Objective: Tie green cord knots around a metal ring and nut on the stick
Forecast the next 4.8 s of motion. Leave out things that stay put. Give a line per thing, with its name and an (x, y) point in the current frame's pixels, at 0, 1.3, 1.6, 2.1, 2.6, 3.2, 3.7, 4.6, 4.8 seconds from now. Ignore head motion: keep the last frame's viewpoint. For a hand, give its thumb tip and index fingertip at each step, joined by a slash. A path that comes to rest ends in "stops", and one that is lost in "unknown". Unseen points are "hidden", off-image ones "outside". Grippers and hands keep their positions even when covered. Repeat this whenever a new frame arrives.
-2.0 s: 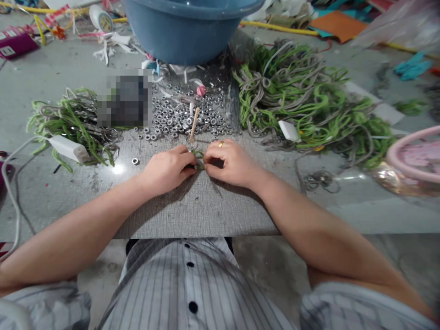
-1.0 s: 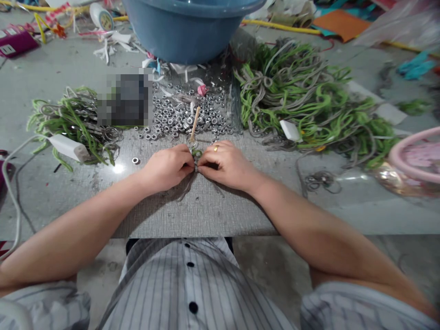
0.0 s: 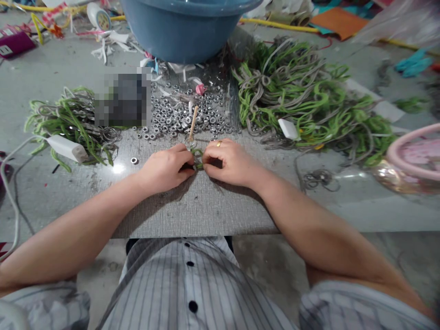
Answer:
green and gray cord with metal ring and nut: (197, 159) (195, 162) (196, 162) (195, 161) (191, 162) (189, 163) (196, 162) stops
left hand: (189, 170)/(189, 167) (180, 167)/(172, 175) (178, 167)/(168, 176) (175, 168)/(166, 175) (179, 166)/(174, 173) (173, 162)/(166, 169) (180, 160)/(191, 160) (180, 164)/(192, 163) (181, 163)/(192, 164)
right hand: (206, 165)/(207, 168) (204, 165)/(207, 168) (214, 158)/(216, 162) (226, 149)/(228, 155) (196, 163)/(192, 159) (197, 167)/(193, 166) (205, 158)/(199, 161) stops

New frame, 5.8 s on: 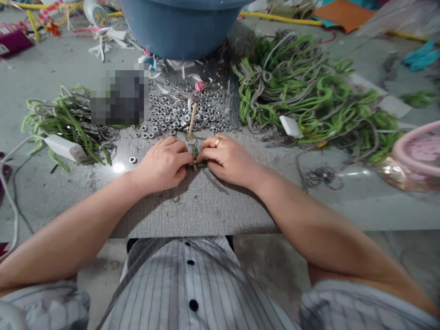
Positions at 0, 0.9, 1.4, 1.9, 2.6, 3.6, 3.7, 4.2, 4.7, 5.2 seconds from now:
left hand: (181, 165)/(188, 166) (191, 170)/(189, 167) (192, 169)/(188, 167) (192, 167)/(190, 166) (191, 166)/(189, 165) (192, 167)/(190, 165) (192, 167)/(190, 166) (192, 168)/(190, 165) (193, 181)/(202, 176) (189, 182)/(203, 178)
right hand: (208, 159)/(196, 165) (207, 182)/(205, 185) (199, 161)/(201, 164) (201, 167)/(195, 167) (199, 162)/(200, 166) (199, 177)/(196, 159) (199, 173)/(197, 159) (199, 180)/(197, 159) (203, 185)/(196, 159) (210, 158)/(202, 158)

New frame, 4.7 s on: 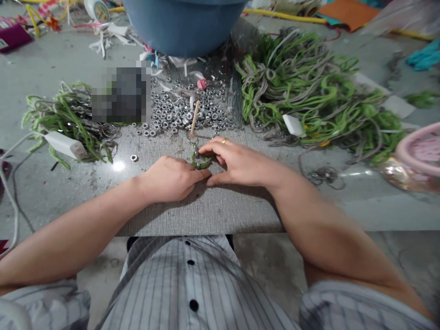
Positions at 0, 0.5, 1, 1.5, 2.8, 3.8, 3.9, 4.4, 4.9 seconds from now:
green and gray cord with metal ring and nut: (199, 162) (199, 161) (199, 161) (198, 162) (199, 156) (201, 156) (200, 156) (199, 154) (197, 153)
left hand: (195, 180)/(203, 175) (190, 181)/(204, 177) (191, 179)/(204, 171) (191, 184)/(205, 182) (186, 159)/(194, 165) (192, 157)/(194, 162) (191, 157)/(193, 162) (188, 159)/(192, 163) (190, 168)/(193, 166)
right hand: (204, 183)/(197, 157) (212, 157)/(203, 156) (208, 155)/(207, 160) (208, 150)/(206, 155) (189, 187)/(185, 189) (204, 154)/(204, 150) (203, 159)/(204, 157) (199, 170)/(197, 166) (201, 170)/(201, 167)

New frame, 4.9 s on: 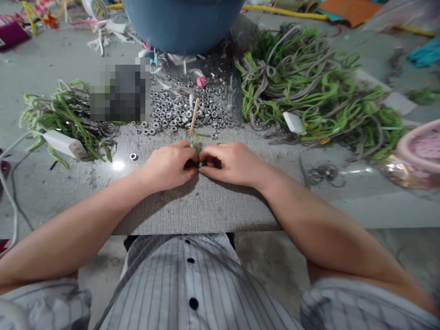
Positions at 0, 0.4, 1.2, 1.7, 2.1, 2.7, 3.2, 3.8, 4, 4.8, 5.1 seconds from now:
green and gray cord with metal ring and nut: (197, 151) (197, 154) (197, 154) (197, 154) (197, 154) (197, 156) (198, 156) (194, 162) (196, 161) (197, 156) (201, 155)
left hand: (190, 166)/(193, 165) (189, 160)/(193, 164) (188, 159)/(191, 166) (187, 160)/(191, 164) (188, 160)/(192, 165) (188, 161)/(192, 164) (188, 161)/(192, 164) (200, 170)/(191, 133) (203, 172)/(190, 135) (204, 173)/(194, 136) (196, 168)/(200, 136)
right hand: (201, 168)/(201, 165) (201, 167)/(201, 168) (202, 172)/(196, 176) (200, 174)/(197, 177) (202, 174)/(197, 177) (201, 180)/(199, 184) (202, 188)/(202, 193) (200, 161)/(187, 160) (202, 164)/(188, 153) (202, 162)/(191, 138) (203, 163)/(189, 128)

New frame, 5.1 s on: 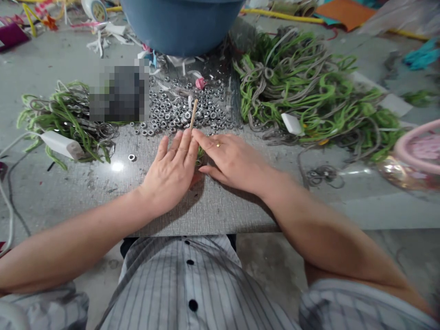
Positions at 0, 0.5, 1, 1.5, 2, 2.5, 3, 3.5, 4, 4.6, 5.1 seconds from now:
left hand: (195, 169)/(199, 137) (199, 177)/(196, 144) (201, 177)/(192, 142) (199, 179)/(180, 144) (192, 172)/(172, 141) (186, 156)/(190, 151) (179, 155)/(182, 158) (179, 163)/(183, 159) (193, 164)/(181, 158) (181, 167)/(180, 166) (187, 165)/(180, 162)
right hand: (201, 164)/(188, 130) (201, 164)/(192, 126) (201, 163)/(201, 136) (198, 164)/(215, 133) (201, 161)/(222, 133) (207, 151)/(203, 153) (199, 157)/(197, 160) (208, 159)/(197, 157) (201, 162)/(200, 160) (206, 167)/(210, 172) (202, 165)/(203, 165)

